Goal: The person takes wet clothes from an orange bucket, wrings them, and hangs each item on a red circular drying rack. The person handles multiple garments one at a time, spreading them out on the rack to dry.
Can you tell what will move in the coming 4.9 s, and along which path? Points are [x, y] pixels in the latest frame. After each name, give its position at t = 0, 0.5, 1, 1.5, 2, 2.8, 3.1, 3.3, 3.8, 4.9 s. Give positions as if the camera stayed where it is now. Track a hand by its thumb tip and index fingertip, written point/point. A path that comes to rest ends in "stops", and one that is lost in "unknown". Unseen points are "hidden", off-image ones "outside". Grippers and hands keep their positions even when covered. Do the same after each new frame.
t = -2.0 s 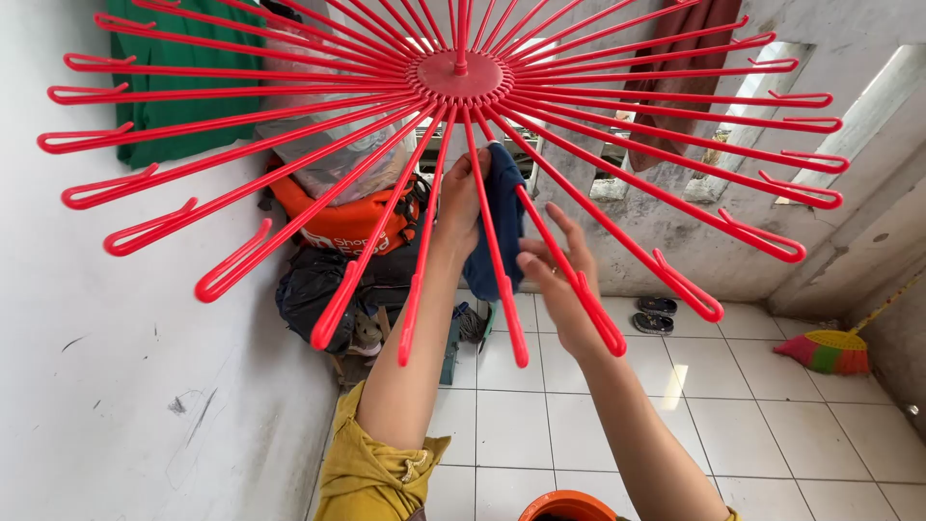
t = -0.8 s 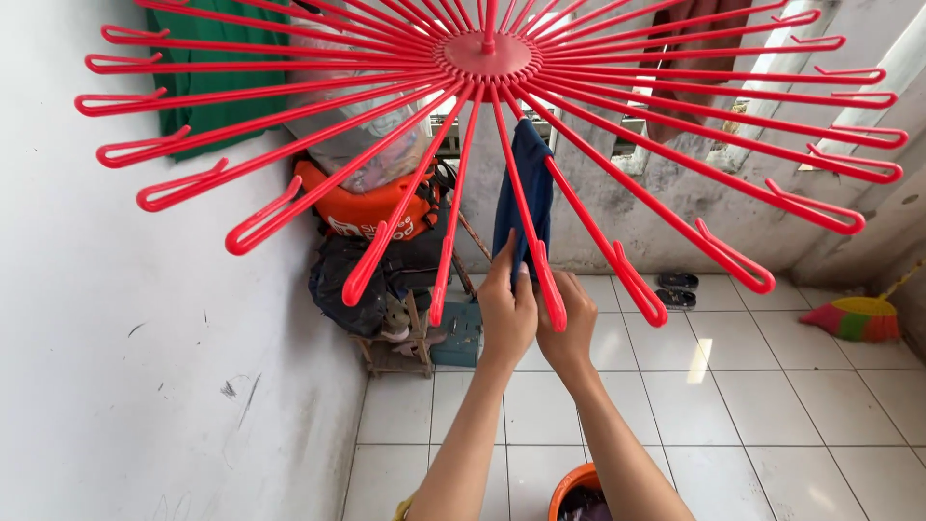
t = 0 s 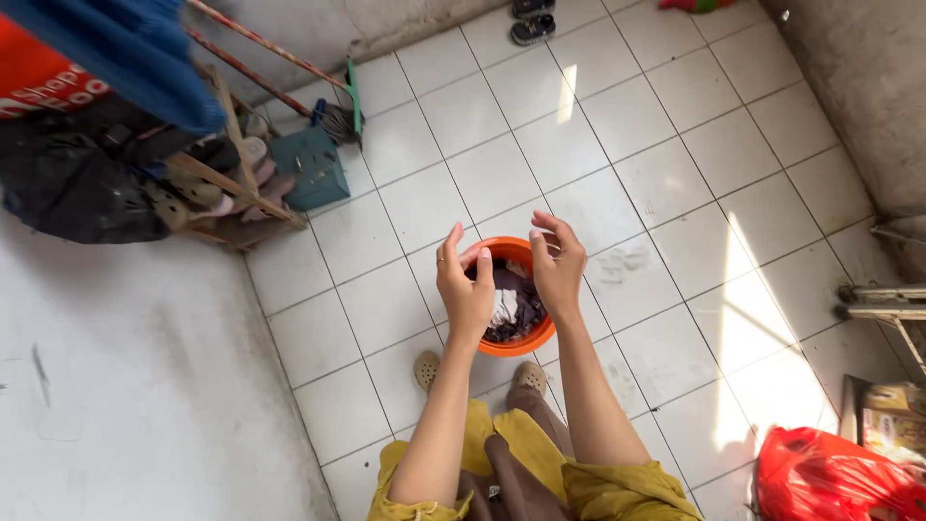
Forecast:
light blue underwear: hidden [476, 286] [469, 298] [506, 286] [575, 304] [568, 236] [600, 265] [604, 306] [576, 264] [231, 263]
left hand: [483, 253]/[459, 226] [474, 304]/[466, 297] [442, 306]/[439, 302] [499, 287]/[517, 299] [568, 303]/[575, 295] [564, 254]/[545, 255] [563, 231]/[585, 249] [600, 292]/[577, 296] [588, 266]/[556, 241] [262, 215]/[298, 189]
right hand: [536, 234]/[535, 214] [523, 323]/[519, 315] [471, 324]/[473, 307] [509, 332]/[504, 313] [581, 300]/[583, 283] [561, 179]/[558, 211] [632, 197]/[605, 189] [555, 231]/[601, 235] [551, 205]/[553, 202] [422, 186]/[405, 215]

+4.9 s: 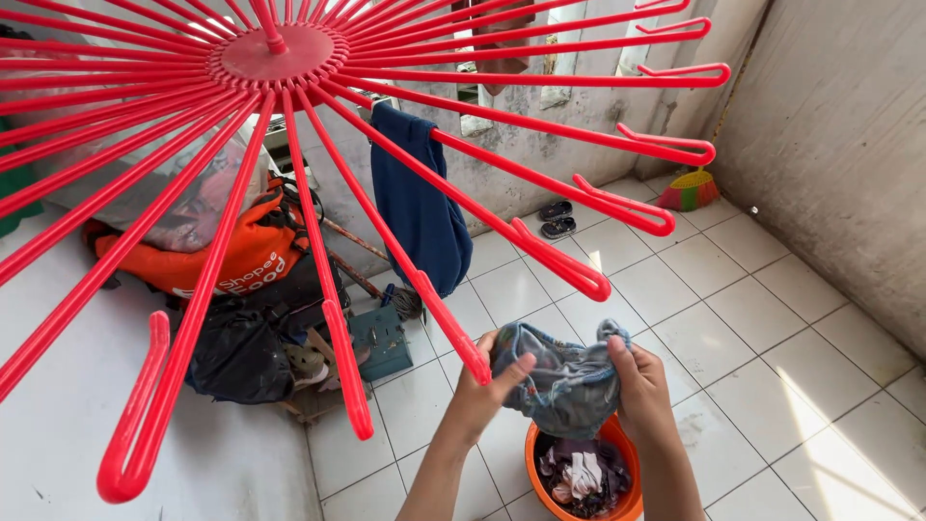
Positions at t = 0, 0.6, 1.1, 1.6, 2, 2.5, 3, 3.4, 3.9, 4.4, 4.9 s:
light blue underwear: [561, 379] [538, 383] [604, 370] [571, 376] [561, 401] [537, 359] [568, 401] [564, 383] [580, 421] [738, 277] [502, 191]
left hand: [534, 356]/[528, 343] [508, 351]/[528, 361] [586, 437]/[582, 408] [511, 391]/[530, 362] [565, 405]/[552, 339] [538, 377]/[505, 297] [551, 368]/[572, 390] [575, 358]/[566, 377] [528, 327]/[522, 334] [553, 241]/[517, 215] [519, 240]/[512, 209]
right hand: [612, 338]/[594, 362] [567, 368]/[563, 343] [651, 346]/[622, 336] [623, 355]/[614, 354] [582, 404]/[572, 400] [551, 424]/[554, 420] [589, 358]/[562, 360] [601, 399]/[560, 369] [609, 418]/[597, 419] [688, 260]/[696, 245] [530, 155]/[505, 164]

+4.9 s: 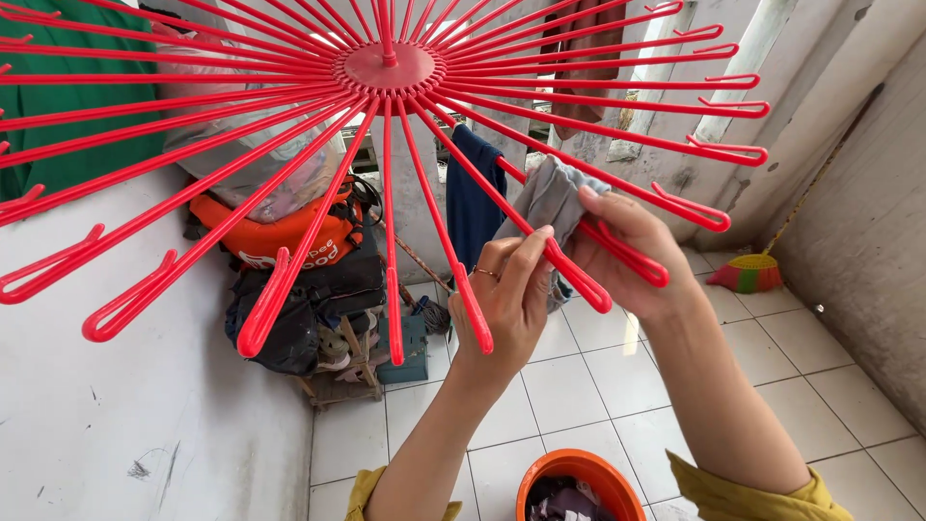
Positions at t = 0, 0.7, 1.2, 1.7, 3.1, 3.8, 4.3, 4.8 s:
light blue underwear: [547, 214] [506, 243] [527, 260] [534, 259] hidden hidden [615, 241] [615, 241]
white undershirt with brown print: [576, 518] [576, 518] [576, 518] [576, 518] outside outside [642, 495] [680, 447]
red circular drying rack: [389, 67] [377, 69] [400, 65] [419, 68] hidden hidden hidden [483, 152]
left hand: [553, 259]/[552, 231] [533, 270]/[519, 236] [546, 272]/[542, 239] [543, 268]/[533, 237] [569, 499]/[556, 485] [568, 514]/[565, 515] [652, 459]/[666, 486] [683, 442]/[695, 448]
right hand: [579, 190]/[555, 193] [546, 257]/[567, 214] [543, 287]/[563, 267] [559, 280]/[576, 252] outside outside [668, 504]/[656, 469] [709, 423]/[681, 386]

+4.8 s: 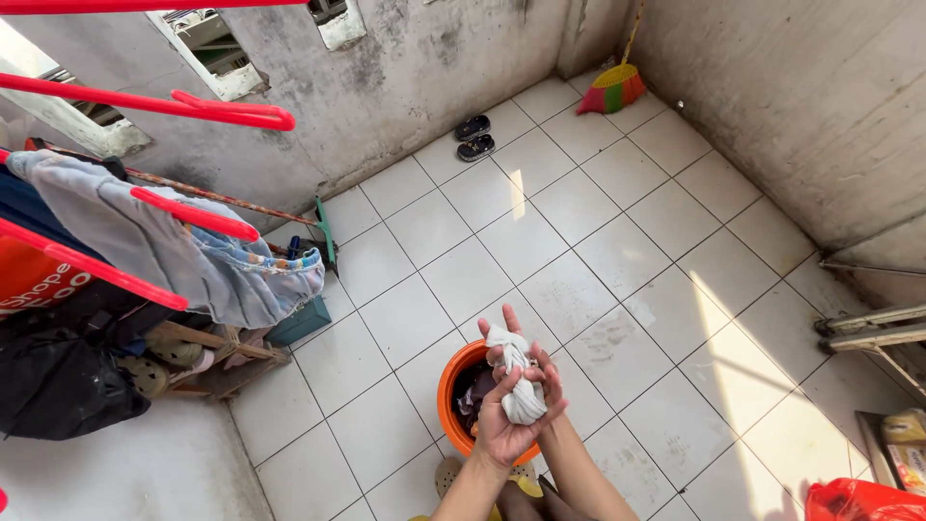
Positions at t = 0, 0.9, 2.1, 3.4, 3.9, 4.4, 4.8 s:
white undershirt with brown print: [517, 376] [494, 374] [504, 417] [511, 414] [460, 431] outside outside
left hand: [517, 370]/[529, 373] [505, 399]/[487, 385] [462, 440]/[466, 442] [426, 428]/[443, 436] [296, 495]/[292, 461] outside outside
right hand: [533, 347]/[506, 306] [499, 363]/[489, 341] [536, 394]/[528, 389] [613, 353]/[597, 349] [549, 384]/[539, 388] outside outside

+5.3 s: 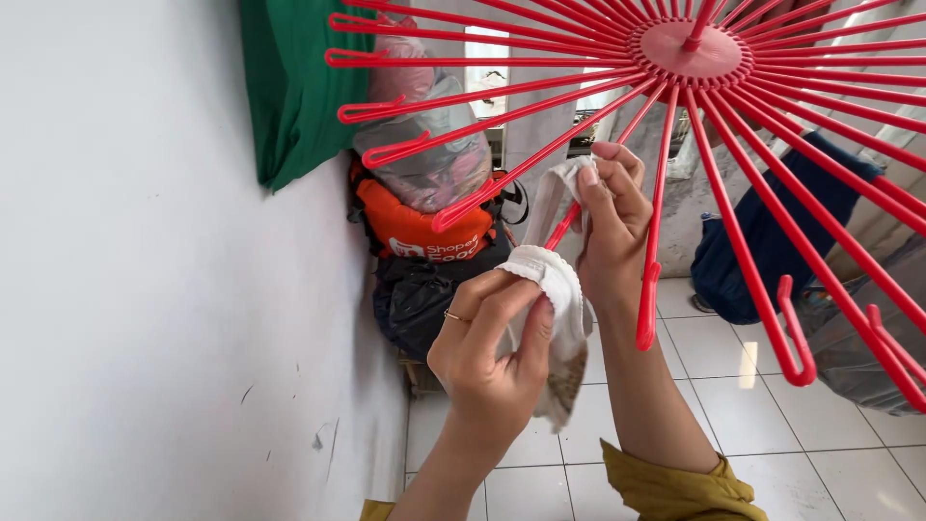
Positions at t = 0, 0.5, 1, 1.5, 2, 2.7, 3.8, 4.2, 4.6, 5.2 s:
white undershirt with brown print: [553, 297] [561, 255] [579, 191] [589, 243] [585, 268] stops
red circular drying rack: [690, 52] [684, 21] [654, 38] [620, 247] stops
left hand: [539, 295]/[537, 283] [525, 249]/[527, 215] [503, 272]/[504, 253] [573, 332]/[567, 306] [702, 499]/[701, 483] outside outside outside outside outside
right hand: [587, 171]/[572, 192] [605, 139]/[600, 138] [558, 215]/[618, 184] [590, 354]/[608, 325] outside outside outside outside outside/[900, 511] [828, 519]/[832, 513]

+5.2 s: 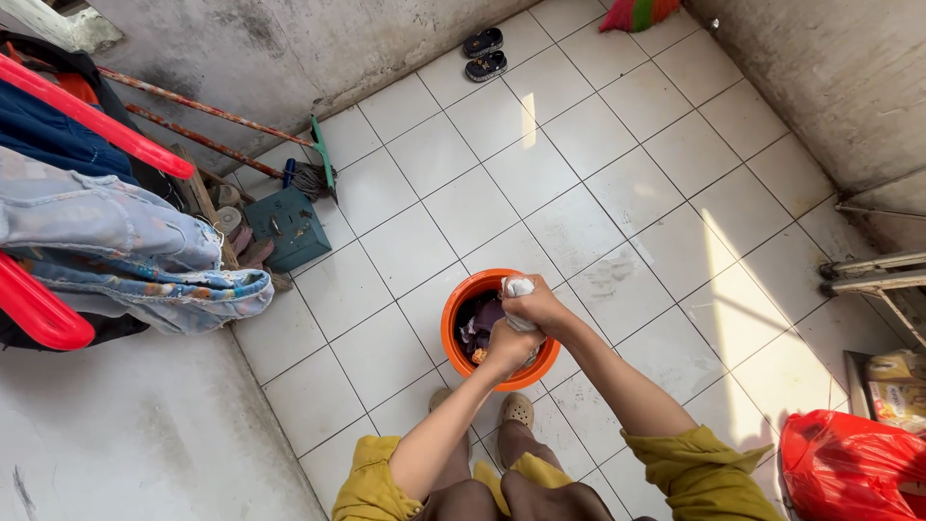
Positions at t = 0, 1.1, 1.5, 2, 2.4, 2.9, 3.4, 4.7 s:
white garment with teal print: [518, 301] [540, 298] [541, 280] [566, 330] [549, 298] [557, 328] [567, 330] [508, 342]
left hand: [545, 339]/[534, 336] [577, 338]/[558, 333] [560, 321]/[549, 313] [561, 336]/[590, 335] [576, 339]/[569, 336] [552, 328]/[554, 342] [488, 312]/[518, 305] [456, 313]/[470, 316]
right hand: [504, 309]/[504, 303] [520, 297]/[528, 284] [528, 271]/[537, 272] [602, 306]/[573, 288] [537, 303]/[543, 299] [621, 286]/[605, 288] [780, 289]/[751, 288] [606, 321]/[618, 317]

